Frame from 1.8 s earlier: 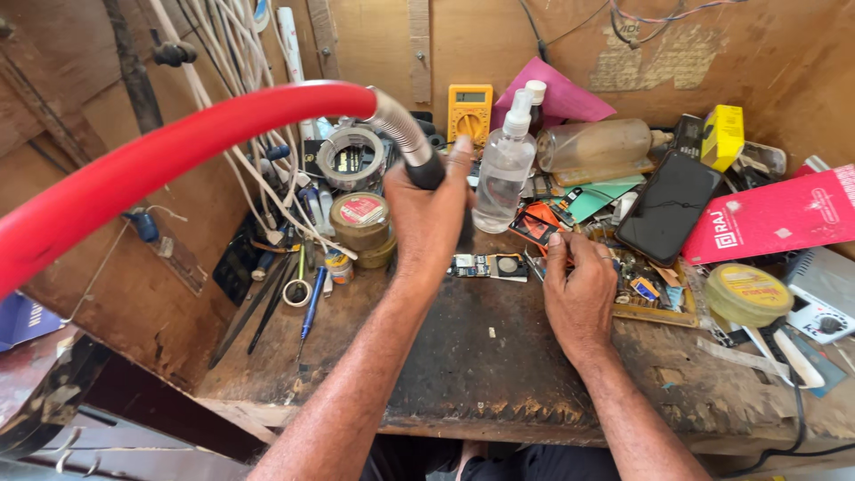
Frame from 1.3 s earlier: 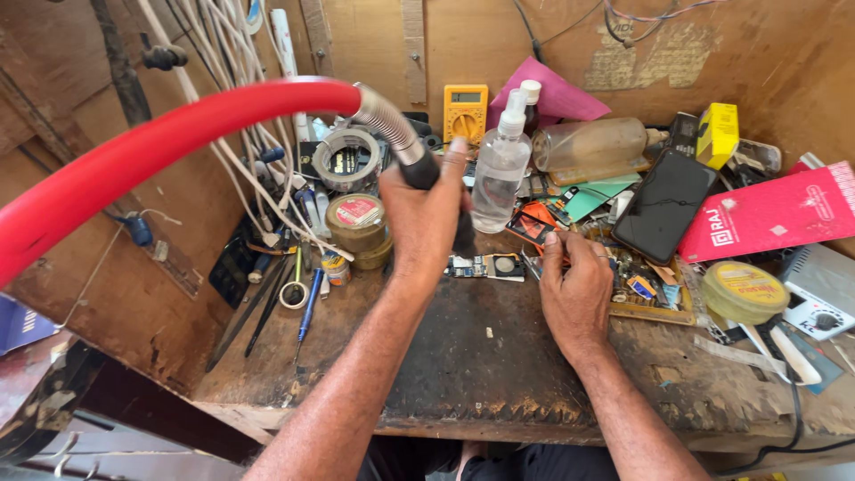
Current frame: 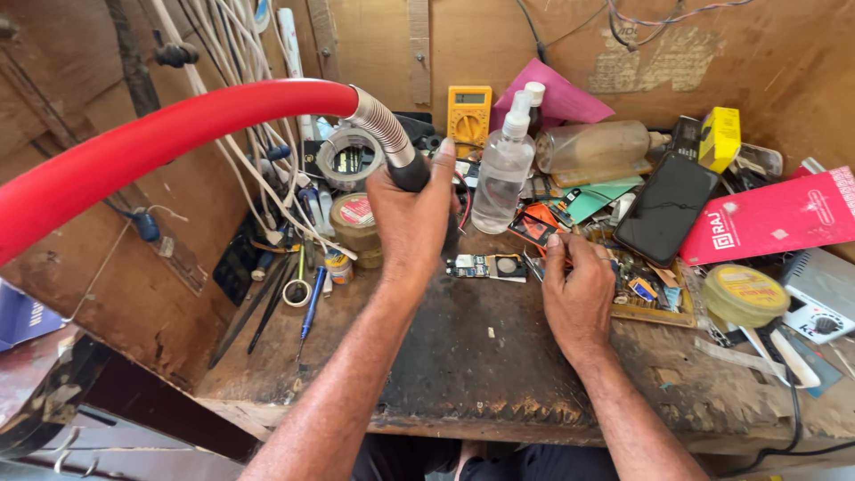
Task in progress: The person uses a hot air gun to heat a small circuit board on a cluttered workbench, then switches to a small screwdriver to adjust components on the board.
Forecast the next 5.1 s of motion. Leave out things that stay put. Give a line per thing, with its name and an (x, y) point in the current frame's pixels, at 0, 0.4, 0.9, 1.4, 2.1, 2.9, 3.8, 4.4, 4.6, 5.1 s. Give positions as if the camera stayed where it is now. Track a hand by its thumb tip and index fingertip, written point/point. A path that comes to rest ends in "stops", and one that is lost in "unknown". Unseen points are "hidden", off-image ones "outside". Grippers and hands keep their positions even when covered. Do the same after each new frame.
left hand: (452, 148)/(453, 188) (461, 157)/(458, 191) (449, 146)/(448, 183) (443, 147)/(444, 180) (436, 147)/(438, 187) (447, 156)/(446, 192) (443, 156)/(441, 193) stops

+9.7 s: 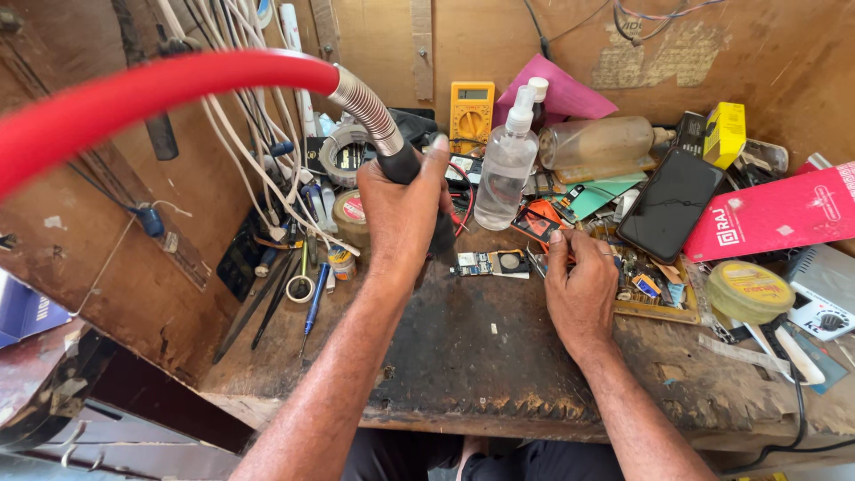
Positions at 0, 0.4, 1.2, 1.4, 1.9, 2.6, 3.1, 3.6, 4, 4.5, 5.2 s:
hot air gun with black handle and red hose: (409, 179) (403, 178) (413, 180) (406, 179) (407, 181) (404, 177) (407, 179) (419, 184) (436, 193) (462, 209) (529, 246)
left hand: (445, 142)/(443, 187) (434, 140)/(434, 183) (442, 139)/(436, 182) (444, 140)/(440, 182) (447, 139)/(446, 180) (436, 138)/(436, 177) (443, 139)/(441, 184) (458, 144)/(448, 186) (470, 150)/(465, 191) (496, 174)/(488, 200) (563, 264)/(499, 198)
right hand: (557, 237)/(564, 239) (557, 235)/(563, 239) (557, 235)/(561, 241) (557, 237)/(560, 242) (558, 236)/(561, 241) (556, 235)/(561, 240) (557, 236)/(561, 242) (559, 237)/(562, 241) (569, 230)/(576, 231) (580, 221)/(581, 241) (557, 225)/(533, 232)

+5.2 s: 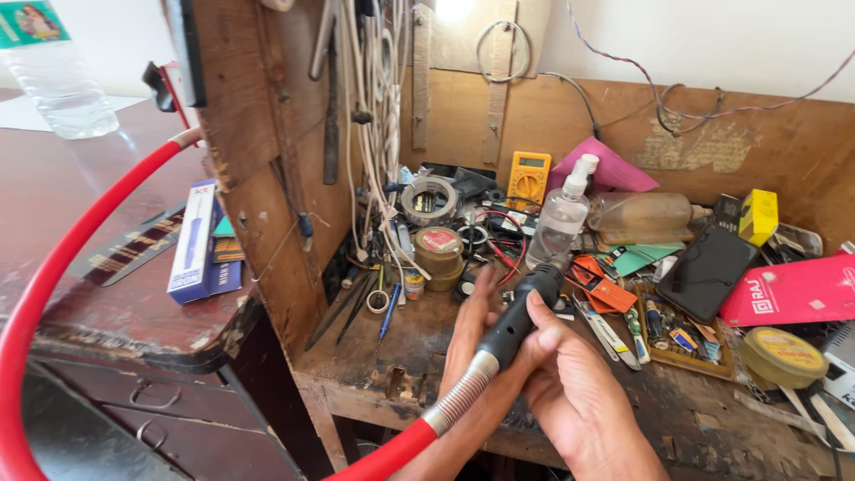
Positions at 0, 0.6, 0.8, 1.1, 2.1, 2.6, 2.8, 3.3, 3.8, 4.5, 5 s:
hot air gun with black handle and red hose: (518, 321) (461, 296) (407, 261) (326, 156) (322, 156) hidden hidden hidden hidden hidden hidden
left hand: (551, 343)/(487, 275) (451, 399)/(413, 323) (420, 353)/(403, 306) (339, 220)/(318, 218) (313, 179)/(306, 155) (164, 218)/(165, 204) (182, 238)/(185, 220) (341, 319)/(354, 300) (418, 308)/(425, 284) (460, 293)/(458, 250) (463, 297)/(460, 252)
right hand: (543, 298)/(521, 303) (466, 313)/(444, 300) (419, 300)/(407, 276) (476, 322)/(459, 314) unknown

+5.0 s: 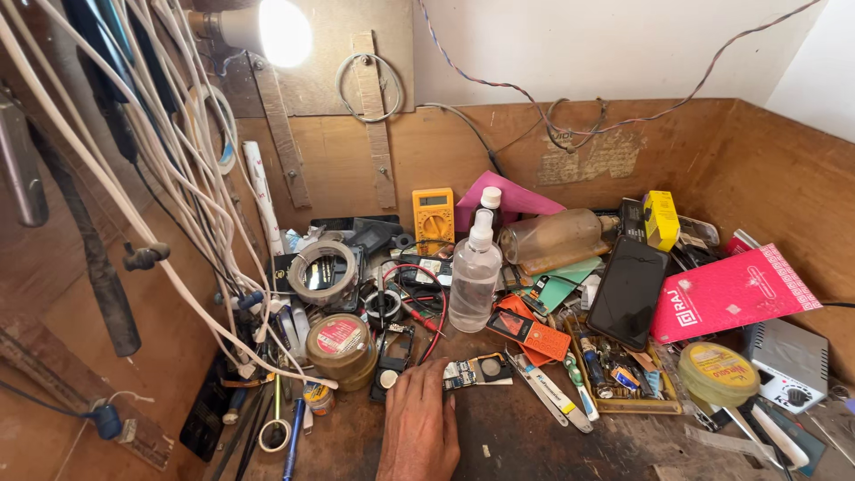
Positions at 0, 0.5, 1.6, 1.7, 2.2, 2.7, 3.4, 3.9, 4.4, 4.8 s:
small phone circuit board: (474, 371) (473, 373) (464, 376) (464, 376) (464, 376) (464, 374) (456, 367) (456, 368) (450, 369) (448, 364)
slim purple screwdriver-like soldering tool: (848, 404) hidden (539, 412) (542, 408) (511, 393) (520, 391) (547, 396) (527, 399) (500, 404) (491, 389)
left hand: (447, 404)/(441, 357) (454, 401)/(455, 366) (546, 381)/(560, 387) (550, 391)/(560, 387) (425, 394)/(425, 345) (433, 395)/(428, 352) (456, 384)/(448, 342) (460, 383)/(442, 335) (444, 391)/(427, 345) (440, 393)/(422, 342)

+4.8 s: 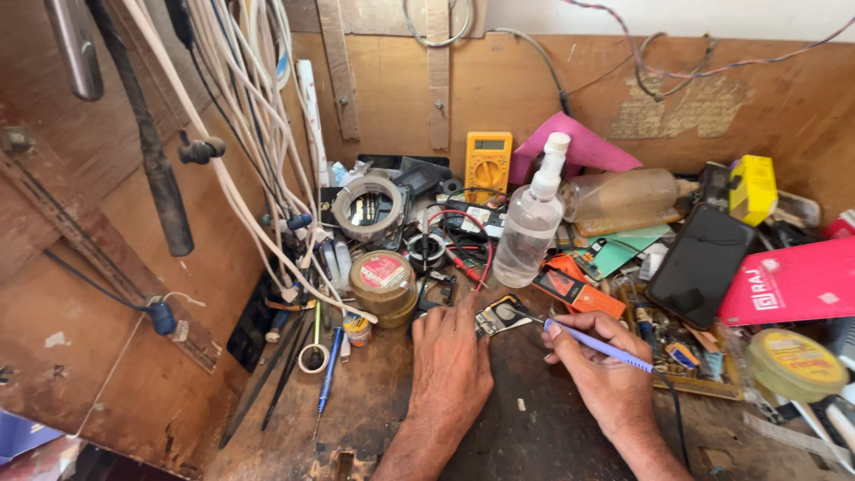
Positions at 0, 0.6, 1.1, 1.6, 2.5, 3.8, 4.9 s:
slim purple screwdriver-like soldering tool: (589, 342) (583, 356) (581, 358) (578, 358) (578, 358) (590, 352) (561, 363)
left hand: (484, 344)/(471, 291) (482, 340)/(465, 279) (482, 340)/(465, 279) (481, 340)/(465, 282) (481, 339)/(465, 281) (446, 347)/(436, 303) (440, 351)/(420, 318)
right hand: (555, 331)/(552, 324) (546, 348)/(550, 343) (545, 350)/(549, 343) (542, 349)/(547, 343) (541, 350)/(544, 345) (554, 336)/(557, 329) (536, 336)/(522, 307)

